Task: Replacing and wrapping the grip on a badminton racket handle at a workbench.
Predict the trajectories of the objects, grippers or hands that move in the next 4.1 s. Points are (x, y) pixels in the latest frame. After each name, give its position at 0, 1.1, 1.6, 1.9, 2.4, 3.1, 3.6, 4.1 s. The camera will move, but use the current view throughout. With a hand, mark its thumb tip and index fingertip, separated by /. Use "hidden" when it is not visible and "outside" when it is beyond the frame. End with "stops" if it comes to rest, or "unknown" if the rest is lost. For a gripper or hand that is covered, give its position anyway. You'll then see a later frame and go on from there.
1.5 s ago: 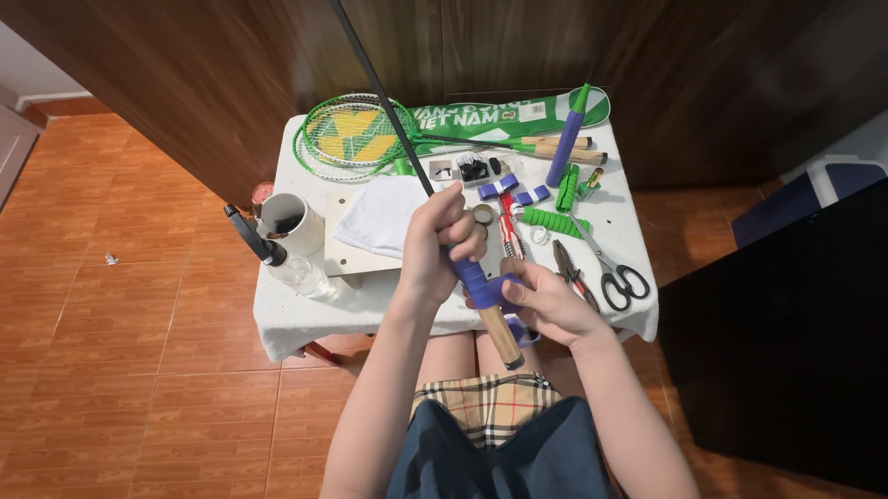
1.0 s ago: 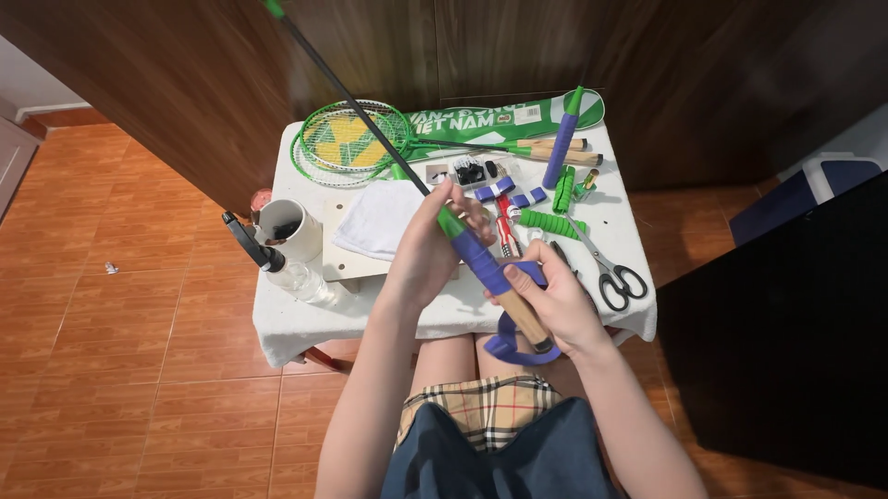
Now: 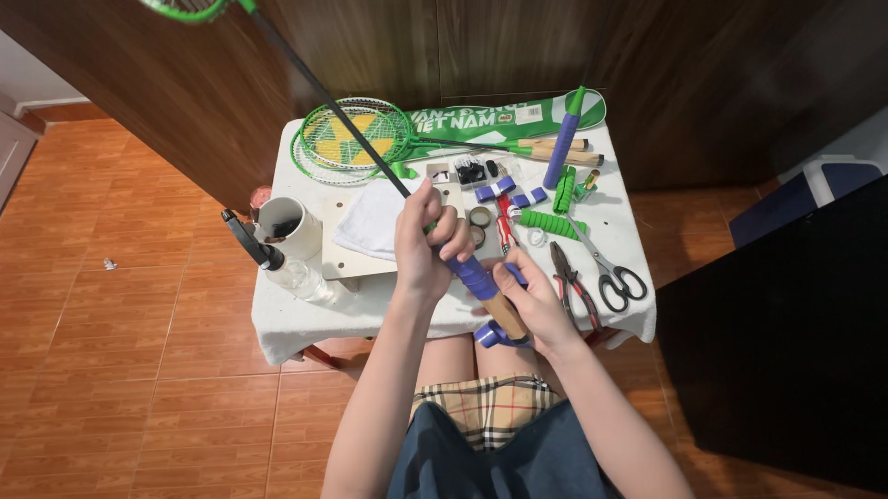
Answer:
purple grip tape strip: (488, 283) (485, 294) (495, 292) (488, 297) (481, 306) (487, 292) stops
left hand: (419, 182)/(423, 221) (403, 182)/(432, 229) (425, 183)/(452, 214) (408, 188)/(430, 232) (419, 188)/(435, 235) (410, 186)/(431, 222) (421, 180)/(444, 218) (421, 178)/(436, 212)
right hand: (500, 262)/(503, 273) (494, 280)/(498, 290) (478, 294)/(496, 293) (491, 293)/(505, 291) (490, 289)/(493, 294) (492, 281)/(499, 284) (491, 286)/(487, 288) (487, 288)/(497, 291)

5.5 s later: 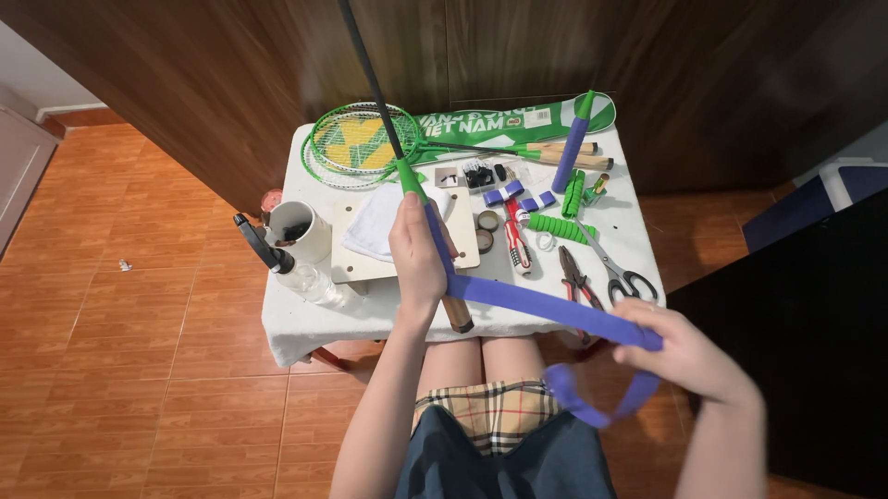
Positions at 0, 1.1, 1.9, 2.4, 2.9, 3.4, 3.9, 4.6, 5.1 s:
badminton racket with black shaft and green collar: (404, 166) (423, 146) (366, 145) (473, 171) (457, 182) (443, 194) (420, 206) (427, 196) (424, 195)
purple grip tape strip: (534, 302) (464, 286) (491, 308) (510, 312) (501, 298) (511, 292) (501, 306) (504, 291) (496, 304)
left hand: (409, 199)/(439, 221) (418, 187)/(455, 215) (368, 189)/(419, 223) (464, 208)/(500, 236) (452, 218)/(482, 242) (444, 216)/(476, 223) (415, 197)/(440, 225) (435, 184)/(452, 203) (421, 184)/(440, 215)
right hand: (608, 355)/(599, 329) (625, 288)/(615, 252) (658, 411)/(635, 382) (536, 323)/(524, 276) (505, 303)/(518, 303) (502, 294)/(510, 294) (502, 303)/(516, 302) (493, 292)/(506, 292) (508, 280)/(507, 288)

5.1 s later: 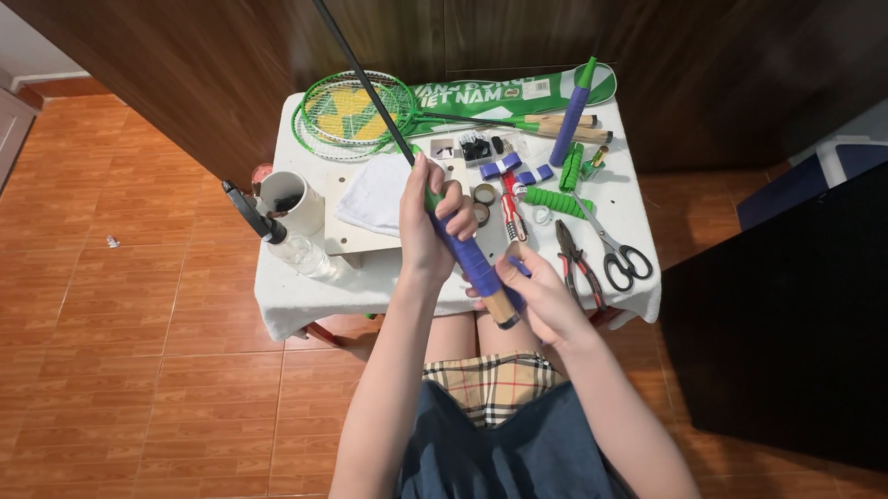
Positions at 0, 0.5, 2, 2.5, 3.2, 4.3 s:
badminton racket with black shaft and green collar: (418, 169) (442, 167) (404, 174) (402, 167) (388, 173) (407, 153)
left hand: (414, 157)/(434, 189) (440, 158)/(472, 176) (398, 160)/(423, 183) (392, 158)/(421, 187) (388, 159)/(410, 182) (404, 151)/(433, 174)
right hand: (503, 257)/(503, 265) (497, 275)/(502, 274) (499, 271)/(509, 270) (496, 263)/(489, 271) (493, 263)/(498, 266) (482, 282)/(489, 281)

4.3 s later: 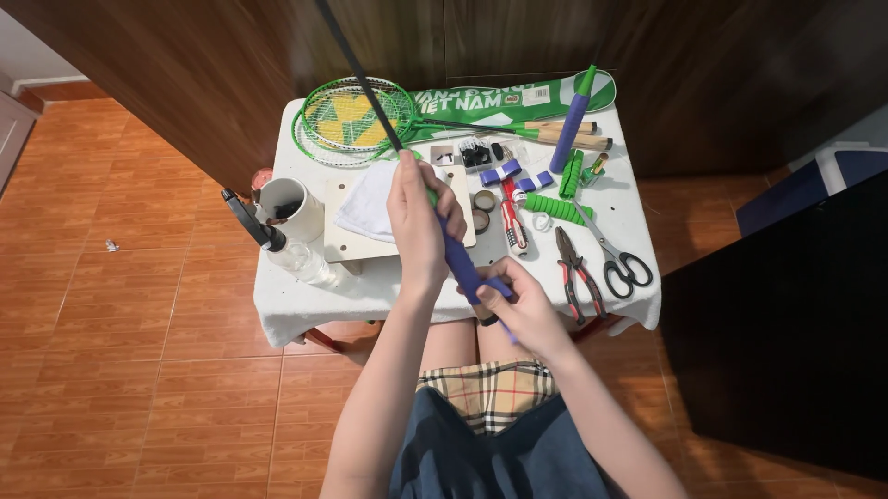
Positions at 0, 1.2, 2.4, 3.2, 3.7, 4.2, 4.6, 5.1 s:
badminton racket with black shaft and green collar: (407, 158) (414, 153) (423, 135) (415, 145) (430, 149) (400, 140) (398, 143) (421, 133)
purple grip tape strip: (484, 288) (485, 290) (502, 278) (494, 290) (491, 300) (497, 278) (496, 288) (494, 289)
left hand: (403, 157)/(433, 179) (404, 154)/(440, 178) (401, 139)/(458, 153) (400, 152)/(443, 180) (415, 153)/(461, 193) (407, 144)/(431, 163) (402, 146)/(433, 163) (414, 140)/(453, 160)
right hand: (482, 287)/(489, 286) (479, 291)/(487, 287) (500, 273)/(507, 272) (509, 269)/(504, 272) (505, 281)/(494, 285) (501, 267)/(502, 273) (505, 260)/(508, 266) (502, 271)/(496, 273)

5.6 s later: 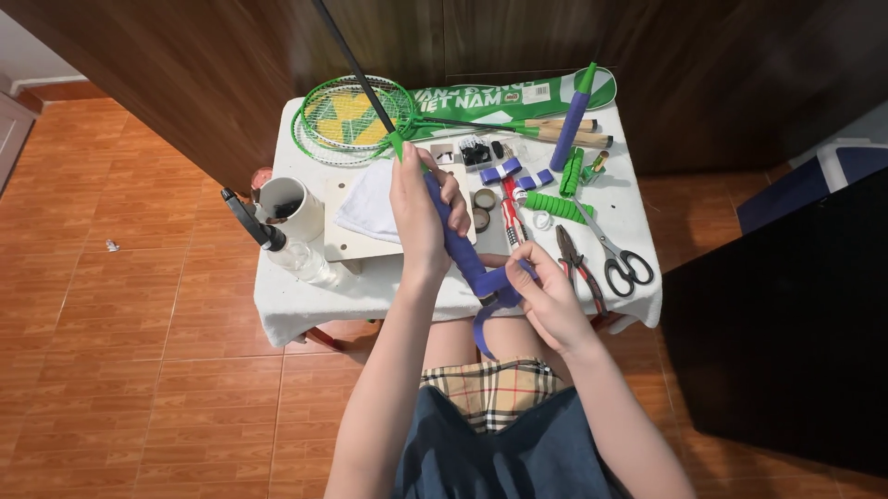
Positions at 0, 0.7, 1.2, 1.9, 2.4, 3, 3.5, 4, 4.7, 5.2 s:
badminton racket with black shaft and green collar: (398, 141) (403, 147) (376, 140) (384, 138) (416, 152) (426, 159) (449, 166) (432, 162) (437, 156) (423, 163)
purple grip tape strip: (495, 280) (511, 281) (467, 272) (460, 276) (497, 271) (501, 270) (505, 271) (502, 269) (506, 273) (499, 284)
left hand: (407, 148)/(433, 163) (417, 157)/(435, 174) (387, 154)/(412, 168) (398, 153)/(424, 168) (429, 166)/(452, 181) (436, 172)/(456, 187) (443, 175)/(476, 190) (432, 160)/(449, 170) (445, 164)/(471, 158) (429, 166)/(455, 183)
right hand: (512, 262)/(510, 268) (493, 279)/(505, 277) (542, 284)/(527, 266) (527, 389)/(522, 380) (486, 290)/(506, 265) (501, 269)/(521, 277) (504, 269)/(506, 264) (511, 262)/(512, 265) (494, 272)/(502, 271) (515, 264)/(508, 263)

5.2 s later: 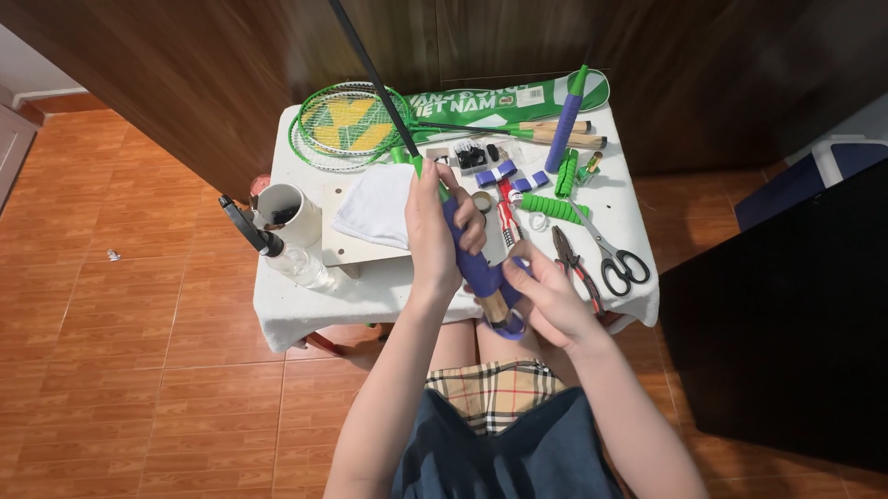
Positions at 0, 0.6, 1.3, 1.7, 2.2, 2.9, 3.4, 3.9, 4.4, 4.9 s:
purple grip tape strip: (497, 283) (503, 277) (484, 297) (499, 281) (488, 292) (487, 290) (490, 306) (486, 287) (510, 300) (465, 289)
left hand: (425, 167)/(450, 183) (419, 177)/(441, 174) (414, 173)/(451, 187) (419, 172)/(463, 182) (399, 170)/(446, 191) (399, 172)/(441, 193) (402, 178)/(449, 199) (410, 178)/(442, 168) stops
right hand: (511, 263)/(505, 263) (494, 273)/(506, 270) (494, 277)/(489, 283) (492, 277)/(496, 274) (503, 269)/(497, 278) (492, 276)/(505, 280) (491, 277)/(492, 284) (482, 291)/(498, 291) (568, 317)/(576, 317) (544, 279)/(549, 235)

